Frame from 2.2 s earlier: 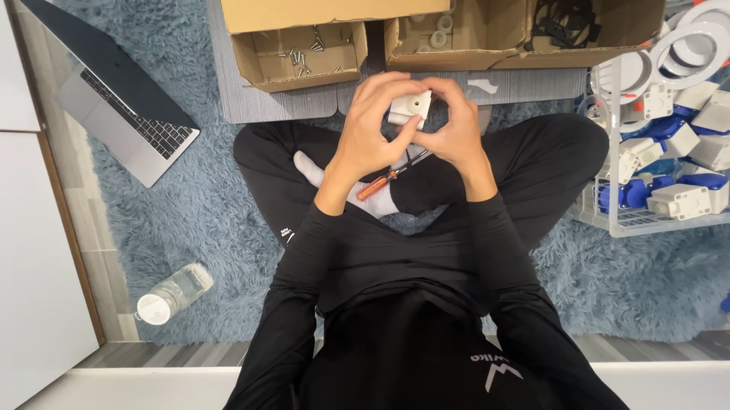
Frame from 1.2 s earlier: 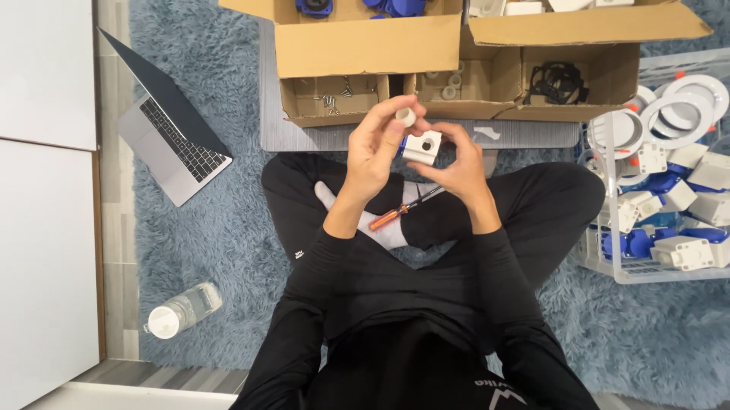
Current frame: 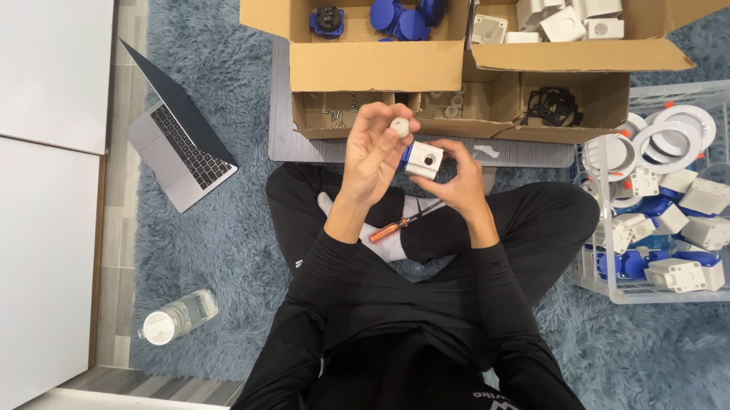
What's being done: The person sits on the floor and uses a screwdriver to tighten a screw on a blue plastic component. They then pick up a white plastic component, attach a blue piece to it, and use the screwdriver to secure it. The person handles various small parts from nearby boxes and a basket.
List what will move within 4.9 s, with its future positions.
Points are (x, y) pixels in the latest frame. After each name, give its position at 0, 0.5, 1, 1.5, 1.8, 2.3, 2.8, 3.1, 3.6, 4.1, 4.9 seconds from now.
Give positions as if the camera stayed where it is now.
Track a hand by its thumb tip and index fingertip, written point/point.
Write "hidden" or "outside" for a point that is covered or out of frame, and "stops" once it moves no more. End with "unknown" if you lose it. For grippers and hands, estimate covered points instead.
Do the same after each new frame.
white and blue socket housing: (422, 159) (422, 160) (422, 160) (422, 160) (423, 161) (423, 161) (424, 161) (425, 161) (426, 160) (416, 154) (406, 150)
small round white plastic cap: (399, 128) (390, 131) (393, 130) (401, 124) (406, 118) (411, 125) (431, 115) (446, 105) hidden hidden hidden
left hand: (391, 131)/(391, 111) (377, 132)/(389, 118) (389, 134)/(389, 115) (388, 125)/(403, 112) (398, 128)/(399, 104) (414, 139)/(409, 119) (436, 127)/(425, 122) (444, 114)/(440, 107) (430, 166)/(436, 162) (406, 173)/(427, 152) (403, 174)/(403, 145)
right hand: (411, 177)/(433, 143) (411, 179)/(434, 143) (411, 178)/(433, 144) (412, 178)/(433, 143) (410, 177)/(432, 144) (411, 178)/(433, 144) (411, 177)/(433, 143) (412, 177)/(434, 143) (415, 173)/(432, 142) (429, 196)/(440, 186) (395, 232)/(387, 225)

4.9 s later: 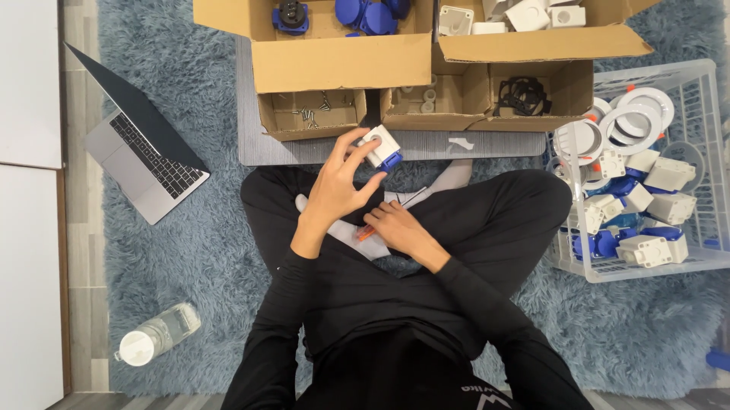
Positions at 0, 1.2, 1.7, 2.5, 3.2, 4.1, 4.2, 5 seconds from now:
orange-handled screwdriver: (376, 224) (494, 176) (489, 171) (482, 181) stops
left hand: (381, 172)/(379, 144) (399, 169)/(383, 151) (402, 168)/(385, 149) (402, 168)/(385, 149) (402, 168)/(386, 148) (402, 168)/(386, 147) stops
right hand: (378, 229)/(370, 223) (542, 176)/(556, 173) (537, 173)/(551, 167) (509, 184)/(517, 175) (508, 185)/(505, 180) (500, 192)/(510, 178) (514, 182)/(505, 174) (506, 186)/(506, 180)

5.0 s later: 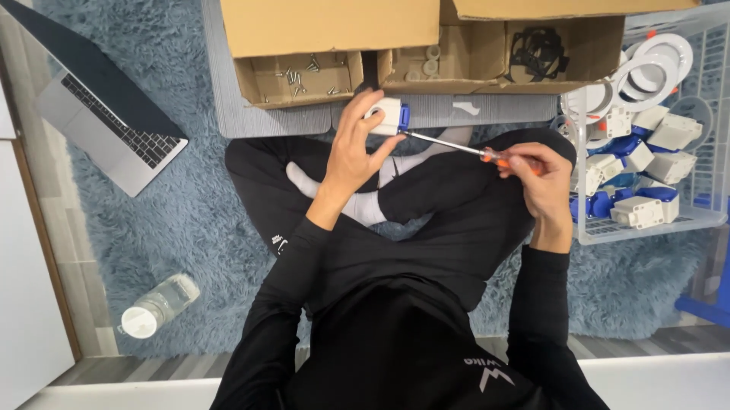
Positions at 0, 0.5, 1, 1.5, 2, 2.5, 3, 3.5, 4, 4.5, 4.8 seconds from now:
orange-handled screwdriver: (488, 155) (490, 157) (491, 155) (493, 153) (496, 152) (496, 153) (496, 153) (505, 152) (508, 158) (522, 147) (520, 146)
left hand: (404, 135)/(385, 114) (406, 135)/(385, 113) (405, 134)/(384, 114) (406, 135)/(385, 115) (406, 135)/(385, 114) (406, 135)/(386, 115) (405, 133)/(386, 113) (411, 135)/(391, 114) (398, 127)/(401, 128) (355, 97)/(333, 102) (405, 139)/(401, 111)
right hand: (512, 157)/(512, 149) (518, 153)/(512, 149) (528, 145)/(513, 148) (521, 152)/(515, 140) (514, 164)/(528, 145) (511, 161)/(525, 147) (520, 158)/(523, 148) (525, 170)/(536, 171) (530, 176)/(544, 174) (556, 159)/(563, 149) (566, 149)/(567, 145)

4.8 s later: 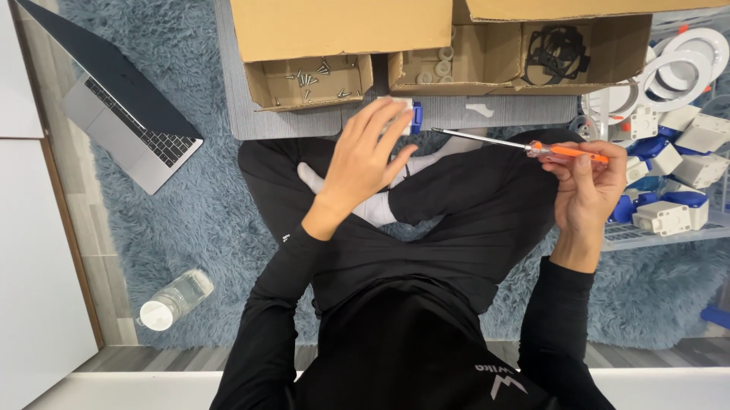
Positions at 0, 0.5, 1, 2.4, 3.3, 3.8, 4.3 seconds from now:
orange-handled screwdriver: (534, 149) (539, 149) (519, 147) (505, 151) stops
left hand: (414, 142)/(409, 114) (388, 134)/(407, 122) (395, 139)/(398, 143) (401, 136)/(405, 126) stops
right hand: (583, 153)/(585, 149) (591, 155)/(592, 149) (567, 150)/(569, 144) (533, 164)/(544, 158) (525, 162)/(537, 150) (532, 153)/(530, 146) (542, 144)/(525, 150)

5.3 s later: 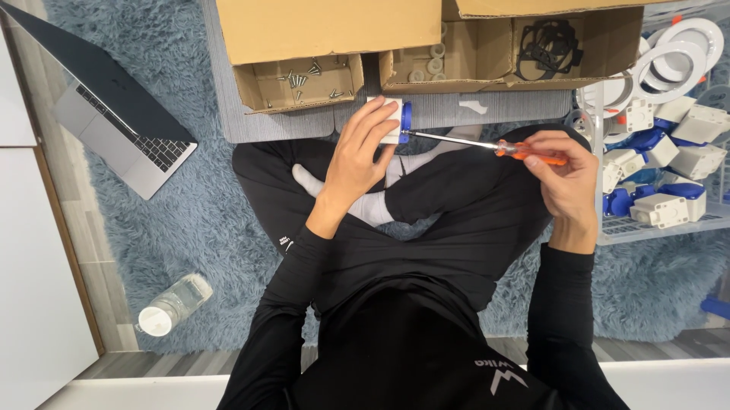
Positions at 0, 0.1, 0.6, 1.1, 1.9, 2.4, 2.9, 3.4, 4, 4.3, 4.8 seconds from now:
right hand: (525, 156)/(534, 141) (522, 154)/(529, 137) (523, 156)/(532, 142) (527, 153)/(525, 142) (525, 157)/(530, 143) (525, 154)/(525, 144) (534, 146)/(516, 148) (525, 159)/(533, 140) (520, 157)/(527, 141) stops

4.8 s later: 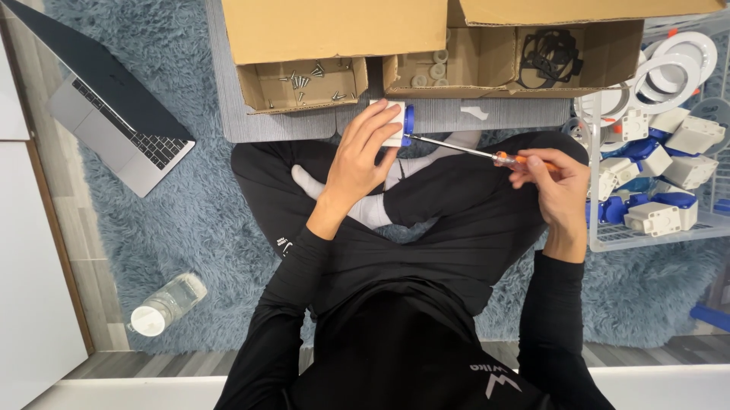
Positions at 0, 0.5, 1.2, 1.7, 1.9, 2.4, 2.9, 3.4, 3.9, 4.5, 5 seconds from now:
orange-handled screwdriver: (500, 159) (511, 159) (513, 166) (521, 168) (525, 161) (521, 155) (522, 157) (524, 157) (515, 155) (508, 151) (504, 156)
left hand: (400, 141)/(402, 125) (410, 149)/(403, 125) (386, 142)/(396, 138) (340, 90)/(325, 83) (386, 132)/(370, 117) (413, 141)/(384, 100) (412, 148)/(387, 111) (405, 141)/(393, 125) (409, 141)/(394, 132) (407, 136)/(405, 122) (406, 137)/(415, 123)
right hand: (533, 157)/(525, 150) (532, 170)/(542, 157) (538, 175)/(544, 164) (548, 180)/(552, 169) (554, 177)/(556, 164) (566, 164)/(563, 155) (574, 159)/(571, 156) (577, 160)/(572, 157) (567, 157)/(567, 154) (561, 153)/(558, 149) (546, 148)/(534, 158)

